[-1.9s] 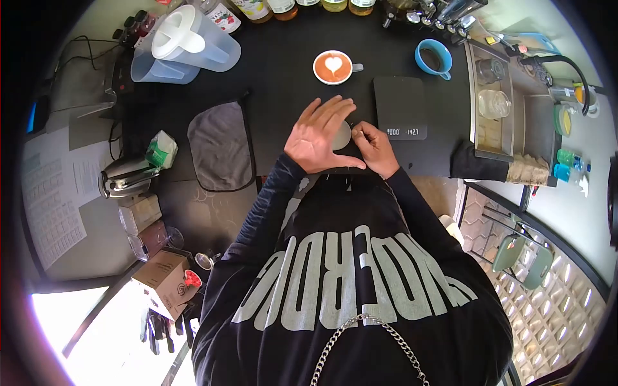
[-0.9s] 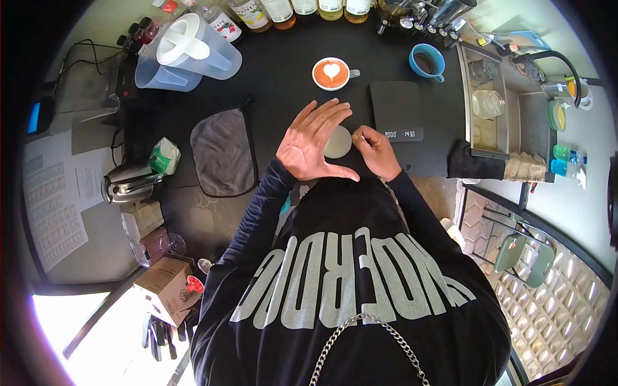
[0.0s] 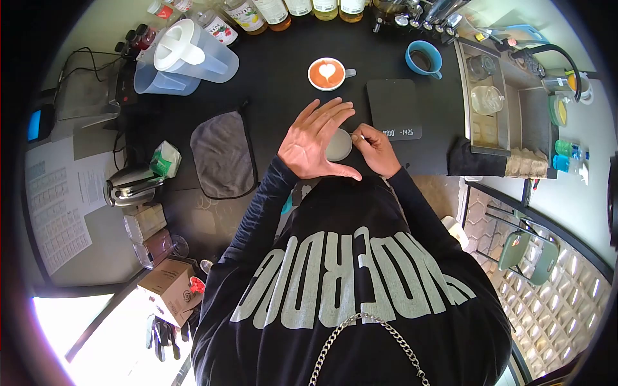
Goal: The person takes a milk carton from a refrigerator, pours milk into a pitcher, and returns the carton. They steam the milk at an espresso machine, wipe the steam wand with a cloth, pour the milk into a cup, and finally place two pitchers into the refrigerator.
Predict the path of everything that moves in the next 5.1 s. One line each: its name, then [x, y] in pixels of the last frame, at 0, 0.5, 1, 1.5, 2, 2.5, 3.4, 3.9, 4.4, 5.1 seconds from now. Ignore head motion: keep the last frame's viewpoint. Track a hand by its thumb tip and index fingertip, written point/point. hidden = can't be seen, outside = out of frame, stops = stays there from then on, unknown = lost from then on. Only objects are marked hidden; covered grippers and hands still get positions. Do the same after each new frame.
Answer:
stainless steel milk pitcher: [338, 145] [339, 145] [344, 144] [332, 136] [425, 126] [560, 155] [547, 128] [548, 127] [557, 120] [527, 129]
blue coffee cup: [423, 58] [423, 58] [423, 58] [423, 58] [423, 58] [423, 58] [423, 57] [463, 68] [503, 115] [455, 150]
left hand: [357, 176]/[352, 109] [360, 177]/[356, 109] [365, 172]/[362, 112] [320, 182]/[291, 115] [363, 136]/[353, 73] [441, 92]/[420, 58] [435, 68]/[397, 44] [468, 84]/[441, 48] [506, 144]/[480, 97] [454, 194]/[405, 110]
right hand: [353, 138]/[357, 142] [354, 137]/[356, 141] [353, 134]/[355, 137] [353, 143]/[356, 125] [441, 145]/[444, 137] [562, 170]/[565, 169] [553, 135]/[556, 133] [554, 136]/[557, 132] [569, 132]/[568, 122] [551, 140]/[552, 121]

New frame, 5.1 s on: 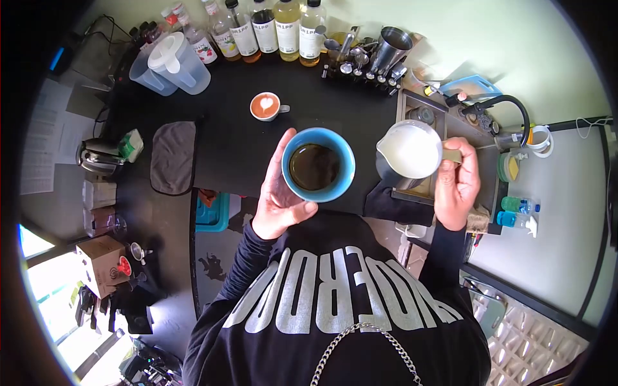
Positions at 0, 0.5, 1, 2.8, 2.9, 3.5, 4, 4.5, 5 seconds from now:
stainless steel milk pitcher: [409, 152] [347, 159] [329, 157] [336, 159] [340, 157] [339, 159] [334, 162] [337, 161] [347, 158]
blue coffee cup: [318, 165] [270, 176] [263, 174] hidden [266, 167] hidden hidden [273, 164] [277, 166]
left hand: [314, 204]/[287, 132] [271, 221]/[253, 140] [266, 212]/[253, 140] unknown
right hand: [441, 160]/[445, 143] [380, 166]/[390, 142] [360, 160]/[367, 136] [365, 164]/[374, 139] [371, 163]/[381, 138] [367, 164]/[377, 141] [362, 166]/[370, 142] [366, 165]/[375, 140] [379, 163]/[388, 139]

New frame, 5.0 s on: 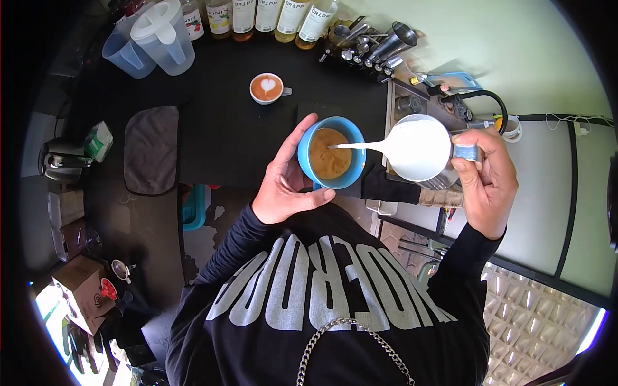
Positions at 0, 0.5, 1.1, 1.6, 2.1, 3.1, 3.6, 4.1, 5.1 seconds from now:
stainless steel milk pitcher: [420, 151] [429, 148] [435, 154] [433, 161] [425, 164] [433, 163] [471, 155] [429, 172] [407, 168]
blue coffee cup: [331, 153] [335, 154] [340, 159] [344, 162] [346, 159] [355, 164] [358, 167] [359, 166] [354, 160]
left hand: [331, 195]/[312, 115] [333, 195]/[315, 115] [338, 199]/[321, 120] [342, 204]/[326, 122] [346, 202]/[329, 119] [354, 205]/[340, 123] [358, 209]/[344, 125] [358, 209]/[344, 122] [355, 202]/[341, 119]
right hand: [450, 158]/[460, 140] [457, 156]/[470, 139] [462, 163]/[476, 146] [459, 169]/[471, 153] [451, 170]/[463, 155] [458, 167]/[469, 153] [513, 172]/[516, 148] [456, 182]/[462, 165] [429, 175]/[436, 159]

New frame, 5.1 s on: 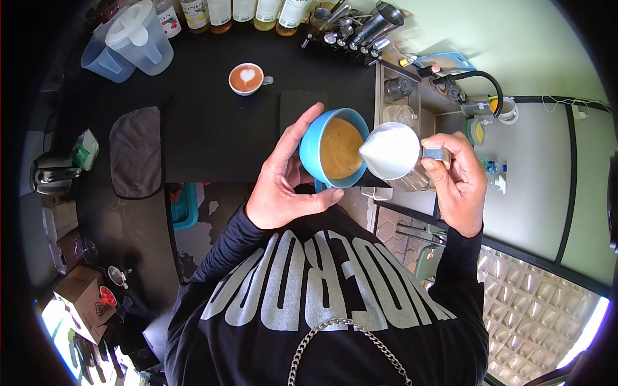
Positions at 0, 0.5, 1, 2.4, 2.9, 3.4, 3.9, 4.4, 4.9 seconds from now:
stainless steel milk pitcher: [395, 154] [388, 151] [383, 148] [374, 135] [395, 124] [418, 125] [379, 91] [474, 44] [386, 79]
blue coffee cup: [334, 149] [331, 147] [326, 144] [309, 135] [308, 127] [312, 126] [307, 121] [304, 111] [294, 110]
left hand: [337, 194]/[318, 105] [336, 194]/[319, 107] [334, 192]/[314, 105] [323, 184]/[299, 97] [320, 176]/[296, 90] [323, 173]/[299, 89] [317, 169]/[293, 89] [303, 161]/[275, 84] [292, 160]/[259, 87]
right hand: [419, 161]/[427, 143] [413, 158]/[418, 138] [411, 154]/[414, 135] [407, 140]/[405, 118] [436, 131]/[440, 109] [462, 137]/[472, 112] [450, 117]/[461, 72] [539, 72]/[523, 38] [408, 91]/[407, 84]

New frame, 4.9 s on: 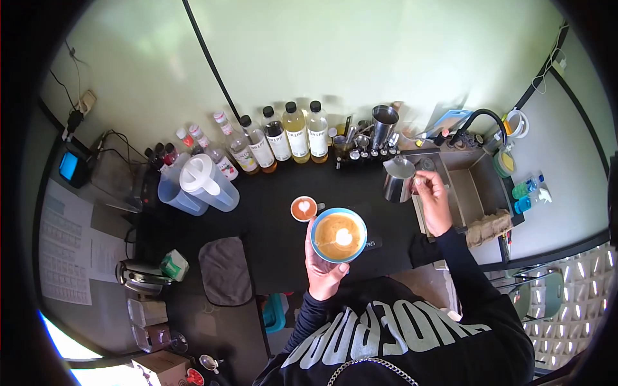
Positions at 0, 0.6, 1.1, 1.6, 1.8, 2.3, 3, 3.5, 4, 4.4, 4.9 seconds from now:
stainless steel milk pitcher: [399, 179] [389, 195] stops
blue coffee cup: [339, 235] [319, 237] [307, 234] [300, 239] [294, 243] [293, 259] [299, 255] stops
left hand: [347, 266]/[314, 222] [335, 263]/[293, 226] [326, 256]/[282, 229] [330, 252]/[274, 241] [327, 255]/[273, 249] [321, 286]/[269, 278] [307, 302]/[261, 296] [360, 312]/[323, 286] [494, 325]/[495, 303] [477, 316]/[485, 287] [474, 262]/[479, 251]
right hand: [417, 181]/[416, 175] [397, 203]/[400, 199] [395, 205]/[401, 199] [310, 269]/[302, 204] [305, 270]/[293, 215] [308, 271]/[287, 238] [313, 266]/[293, 238] [331, 294]/[318, 281] [475, 285]/[457, 283] [478, 304]/[457, 306] [461, 259]/[454, 268]

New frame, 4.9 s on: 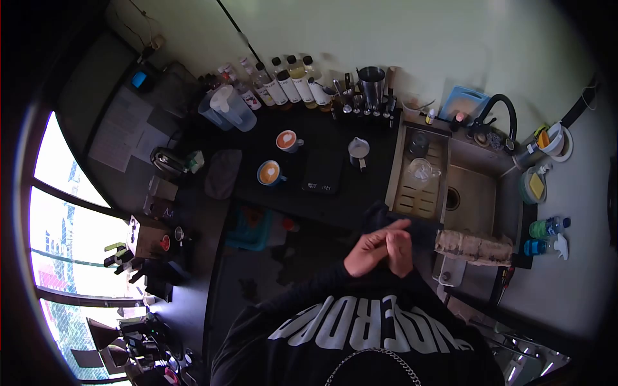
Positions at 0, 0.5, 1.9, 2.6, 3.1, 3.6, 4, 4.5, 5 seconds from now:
stainless steel milk pitcher: [358, 152] [358, 151] [275, 282] outside outside outside outside outside outside
left hand: [391, 246]/[404, 236] [323, 235]/[344, 250] [255, 306]/[251, 300] outside outside outside outside outside outside
right hand: [385, 237]/[378, 245] [360, 170]/[366, 168] [282, 269]/[285, 269] [232, 380]/[236, 379] outside outside outside outside outside

